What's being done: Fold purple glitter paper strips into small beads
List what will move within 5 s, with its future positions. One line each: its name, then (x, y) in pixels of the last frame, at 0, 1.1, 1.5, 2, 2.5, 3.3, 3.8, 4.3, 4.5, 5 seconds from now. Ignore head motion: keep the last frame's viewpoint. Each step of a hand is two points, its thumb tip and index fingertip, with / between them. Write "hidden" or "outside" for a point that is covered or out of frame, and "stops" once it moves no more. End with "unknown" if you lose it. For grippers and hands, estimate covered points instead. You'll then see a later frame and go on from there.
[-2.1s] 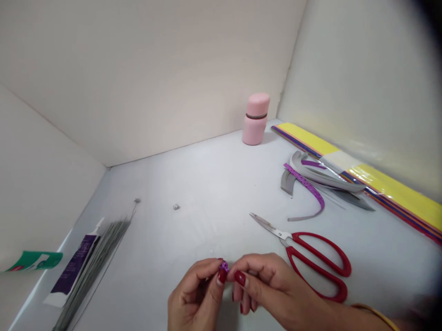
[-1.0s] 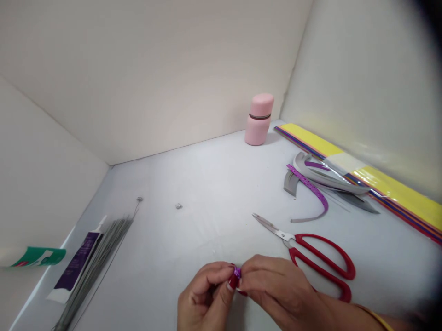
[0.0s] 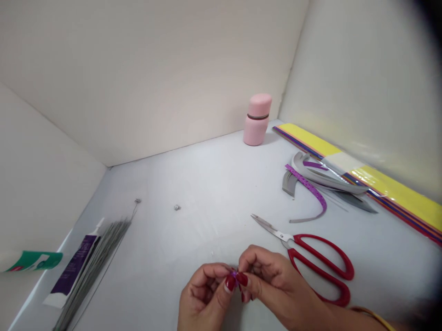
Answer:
small folded purple glitter paper bead: (235, 275) (232, 275) (233, 276) (224, 271) (231, 270) (229, 273) (229, 275) (233, 277) (233, 278) (236, 279)
left hand: (235, 275)/(228, 273) (232, 276)/(227, 268) (237, 279)/(228, 268) (227, 270)/(215, 256) (231, 276)/(234, 265) (228, 277)/(232, 266) (232, 277)/(228, 263) (234, 279)/(232, 266) (234, 280)/(235, 271) (229, 288)/(242, 278)
right hand: (236, 277)/(242, 282) (237, 268)/(244, 276) (239, 273)/(242, 281) (243, 284)/(241, 294) (234, 278)/(235, 289) (232, 280)/(234, 283) (236, 283)/(234, 289) (238, 285)/(242, 289) (238, 283)/(244, 290) (239, 281)/(248, 288)

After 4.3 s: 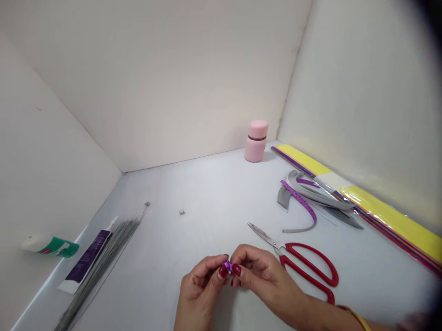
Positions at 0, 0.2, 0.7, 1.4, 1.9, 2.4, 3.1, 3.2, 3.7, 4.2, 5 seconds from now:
small folded purple glitter paper bead: (228, 267) (228, 267) (231, 268) (229, 267) (231, 273) (225, 264) (233, 274) (233, 275) (234, 270) (230, 268) (229, 268)
left hand: (229, 268)/(228, 260) (229, 269)/(230, 262) (225, 276)/(235, 266) (230, 270)/(232, 262) (233, 274)/(230, 272) (226, 269)/(222, 263) (238, 277)/(236, 279) (235, 278)/(234, 280) (235, 275)/(232, 274) (229, 269)/(225, 264) (231, 273)/(233, 263)
right hand: (231, 269)/(235, 277) (232, 269)/(237, 278) (233, 270)/(240, 277) (230, 265)/(237, 271) (234, 262)/(239, 268) (234, 264)/(238, 270) (232, 266)/(237, 271) (232, 269)/(237, 269) (228, 281)/(240, 276) (229, 268)/(239, 272) (231, 265)/(236, 273)

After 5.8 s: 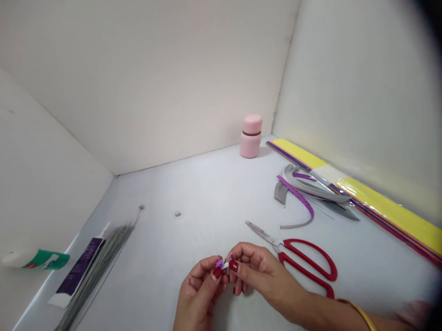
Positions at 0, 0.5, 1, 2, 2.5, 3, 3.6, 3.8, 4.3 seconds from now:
small folded purple glitter paper bead: (220, 264) (221, 267) (228, 274) (226, 270) (225, 275) (225, 273) (224, 276) (224, 276) (225, 271)
left hand: (222, 269)/(221, 261) (223, 271)/(221, 265) (232, 278)/(230, 275) (228, 275)/(228, 269) (226, 278)/(228, 273) (227, 278)/(226, 273) (224, 279)/(229, 283) (225, 278)/(230, 288) (225, 270)/(227, 283)
right hand: (228, 263)/(230, 270) (230, 268)/(234, 272) (230, 263)/(234, 268) (228, 269)/(234, 268) (227, 275)/(230, 278) (228, 272)/(229, 280) (232, 275)/(235, 290) (232, 276)/(236, 291) (229, 271)/(233, 284)

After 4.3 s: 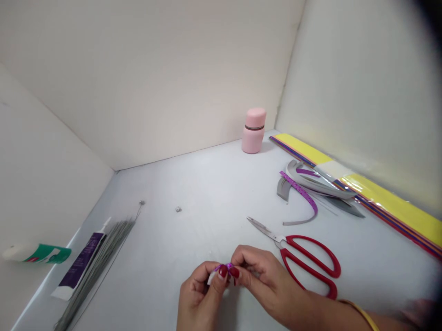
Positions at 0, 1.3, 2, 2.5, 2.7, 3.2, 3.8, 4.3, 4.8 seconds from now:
small folded purple glitter paper bead: (227, 268) (225, 269) (232, 276) (230, 275) (228, 271) (227, 269) stops
left hand: (227, 267)/(229, 279) (234, 273)/(227, 289) (239, 276)/(231, 297) unknown
right hand: (231, 267)/(235, 280) (243, 268)/(224, 266) (240, 271)/(225, 275) (233, 279)/(227, 291) (230, 279)/(229, 294) (227, 276)/(232, 287) (243, 259)/(232, 264) (233, 268)/(229, 269) (237, 270)/(237, 279)

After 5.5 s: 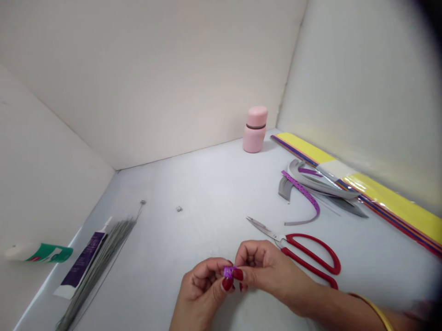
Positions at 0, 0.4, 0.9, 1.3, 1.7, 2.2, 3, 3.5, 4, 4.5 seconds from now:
left hand: (235, 275)/(234, 270) (231, 275)/(229, 266) (235, 275)/(229, 266) (235, 274)/(230, 264) (234, 275)/(234, 259) (231, 273)/(235, 260) (230, 266)/(233, 267) (234, 270)/(237, 271) (233, 269)/(234, 268) (227, 264)/(230, 272)
right hand: (232, 276)/(239, 277) (234, 284)/(245, 292) (233, 270)/(240, 272) (234, 268)/(236, 269) (232, 267)/(236, 283) (232, 269)/(240, 276) (234, 264)/(238, 273) (233, 260)/(239, 268) (232, 268)/(240, 274) (229, 268)/(234, 273)

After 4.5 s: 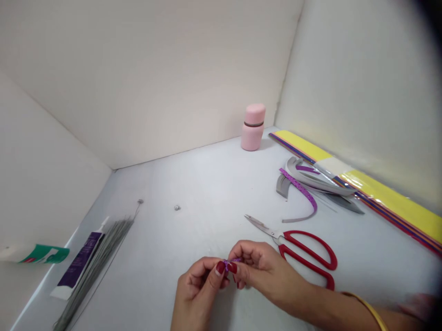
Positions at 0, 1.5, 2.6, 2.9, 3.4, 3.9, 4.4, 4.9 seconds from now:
left hand: (224, 262)/(228, 270) (226, 269)/(232, 266) (223, 273)/(231, 261) (225, 272)/(230, 257) (229, 268)/(229, 258) (228, 262)/(230, 258) (234, 272)/(235, 260) (227, 262)/(226, 256)
right hand: (227, 266)/(232, 270) (229, 262)/(234, 275) (228, 261)/(232, 273) (227, 263)/(229, 268) (226, 266)/(232, 269) (230, 264)/(234, 271) (233, 263)/(236, 269) (232, 254)/(231, 268)

